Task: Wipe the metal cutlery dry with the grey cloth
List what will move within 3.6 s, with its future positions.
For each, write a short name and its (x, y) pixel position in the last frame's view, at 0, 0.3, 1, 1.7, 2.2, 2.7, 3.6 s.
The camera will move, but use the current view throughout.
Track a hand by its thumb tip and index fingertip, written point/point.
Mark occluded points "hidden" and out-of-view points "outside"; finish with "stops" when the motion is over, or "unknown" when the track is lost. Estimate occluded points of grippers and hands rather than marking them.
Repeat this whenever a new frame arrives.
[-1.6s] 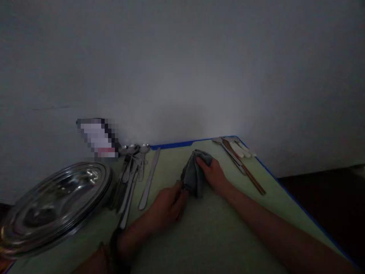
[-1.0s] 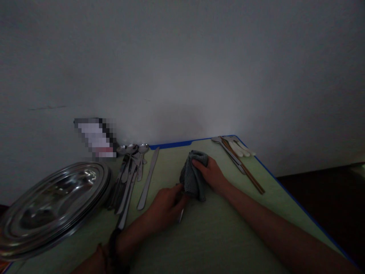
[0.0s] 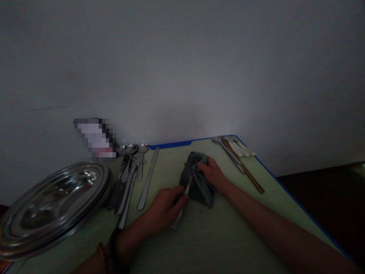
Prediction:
grey cloth: (197, 180) (197, 180) (197, 178) (203, 157) (205, 157) (203, 150) (221, 118)
round metal soup spoon: (186, 192) (187, 191) (187, 190) (184, 174) (175, 170) (173, 167) (174, 165)
left hand: (188, 195)/(184, 207) (190, 195)/(185, 207) (190, 195)/(183, 207) (183, 182)/(182, 187) (176, 176)/(176, 187) (173, 173)/(172, 185) (173, 173)/(172, 186)
right hand: (197, 167)/(192, 163) (197, 167)/(193, 163) (196, 166)/(190, 162) (200, 155)/(193, 146) (200, 153)/(197, 148) (206, 153)/(202, 145) (229, 114)/(227, 108)

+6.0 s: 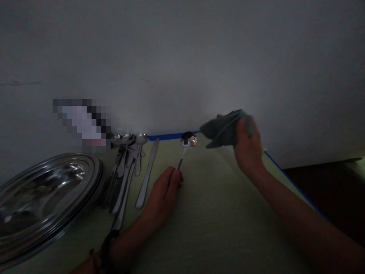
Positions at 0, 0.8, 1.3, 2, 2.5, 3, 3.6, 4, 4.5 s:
grey cloth: (226, 128) (203, 133) (199, 147) (203, 156) (196, 150) (196, 154) (206, 153) (204, 155) (201, 152)
round metal soup spoon: (180, 163) (178, 164) (178, 164) (186, 169) (179, 160) (181, 163) (184, 165) (181, 164) (177, 164)
left hand: (178, 171)/(182, 184) (178, 170)/(180, 184) (178, 170)/(179, 186) (184, 178)/(184, 188) (179, 170)/(178, 184) (180, 171)/(179, 184) (183, 172)/(180, 184) (180, 169)/(179, 182) (176, 172)/(174, 186)
right hand: (234, 128)/(220, 122) (223, 133)/(222, 130) (203, 154)/(202, 152) (219, 147)/(216, 146) (209, 151)/(210, 144) (209, 150)/(207, 142) (211, 139)/(206, 142) (210, 141)/(202, 142) (210, 141)/(202, 140)

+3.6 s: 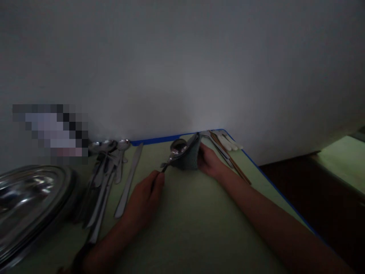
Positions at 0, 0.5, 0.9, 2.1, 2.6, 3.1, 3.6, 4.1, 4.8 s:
grey cloth: (188, 155) (186, 157) (184, 154) (177, 156) (170, 161) (189, 149) (174, 159) (172, 163) (184, 155)
round metal soup spoon: (165, 167) (163, 167) (157, 167) (160, 176) (167, 178) (174, 180) (167, 184) (173, 171) (171, 180)
left hand: (164, 175)/(162, 186) (162, 172)/(161, 185) (157, 175)/(155, 189) (164, 179)/(165, 186) (164, 179)/(168, 186) (170, 187)/(170, 196) (169, 188)/(168, 202) (170, 186)/(170, 201) (171, 191)/(165, 209)
right hand: (192, 141)/(187, 144) (191, 143)/(184, 145) (192, 143)/(184, 142) (178, 156)/(177, 153) (173, 162)/(172, 157) (191, 146)/(189, 144) (180, 151)/(177, 152) (177, 157)/(173, 161) (187, 154)/(188, 146)

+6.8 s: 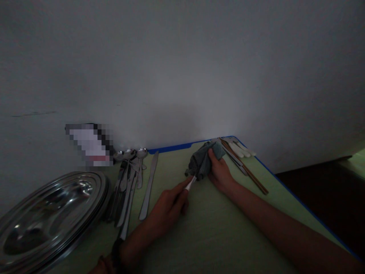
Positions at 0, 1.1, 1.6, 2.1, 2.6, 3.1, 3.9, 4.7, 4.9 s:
grey cloth: (203, 160) (205, 160) (203, 160) (201, 163) (204, 160) (194, 172) (195, 169) (194, 161) (197, 162)
round metal soup spoon: (191, 183) (195, 184) (198, 185) (191, 185) (190, 182) (192, 176) (184, 174) (191, 184) (191, 185)
left hand: (188, 191)/(193, 178) (194, 205)/(200, 203) (197, 208)/(196, 193) (189, 199)/(186, 209) (189, 194)/(187, 204) (190, 194)/(189, 205) (181, 185)/(181, 198) (189, 195)/(185, 206) (189, 195)/(185, 207)
right hand: (209, 149)/(205, 150) (209, 149)/(203, 150) (202, 155)/(200, 154) (201, 158)/(200, 151) (203, 152)/(200, 152) (194, 163)/(192, 164) (205, 152)/(195, 155) (203, 154)/(200, 154) (203, 152)/(200, 152)

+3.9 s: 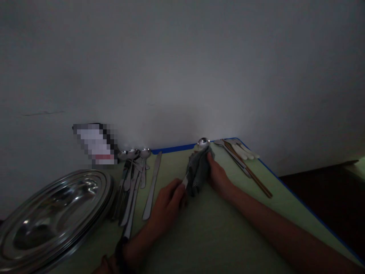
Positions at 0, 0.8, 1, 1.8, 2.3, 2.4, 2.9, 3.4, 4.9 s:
grey cloth: (198, 170) (197, 162) (200, 163) (197, 165) (176, 140) (188, 148) (198, 156) (185, 135) (188, 129)
round metal soup spoon: (188, 175) (194, 185) (194, 186) (188, 182) (153, 161) (157, 158) (157, 153) (168, 166) (159, 145)
left hand: (185, 185)/(184, 199) (192, 196)/(188, 206) (192, 196)/(188, 208) (186, 184)/(184, 200) (146, 168)/(147, 182) (137, 170)/(139, 185) (138, 157)/(135, 178) (169, 174)/(172, 179) (157, 150)/(156, 168)
right hand: (208, 153)/(198, 156) (206, 155)/(204, 155) (206, 154)/(203, 153) (201, 157)/(198, 156) (180, 131)/(177, 129) (184, 139)/(181, 138) (188, 136)/(189, 139) (193, 119)/(183, 120) (191, 116)/(187, 117)

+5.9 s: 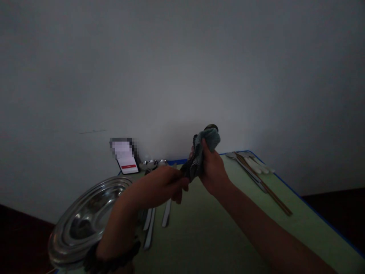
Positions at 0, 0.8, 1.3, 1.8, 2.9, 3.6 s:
grey cloth: (200, 152) (212, 181) (213, 179) (227, 175) (223, 188) (223, 188)
round metal soup spoon: (194, 160) (176, 161) (184, 163) (188, 162) (181, 161) (252, 159)
left hand: (186, 180)/(184, 194) (159, 149)/(161, 155) (170, 154)/(170, 159) (167, 151)/(165, 161) (167, 149)/(165, 155) (219, 185)/(216, 171)
right hand: (202, 139)/(193, 146) (195, 173)/(200, 178) (196, 172)/(198, 175) (210, 168)/(217, 173) (208, 183)/(200, 164) (254, 160)/(254, 164)

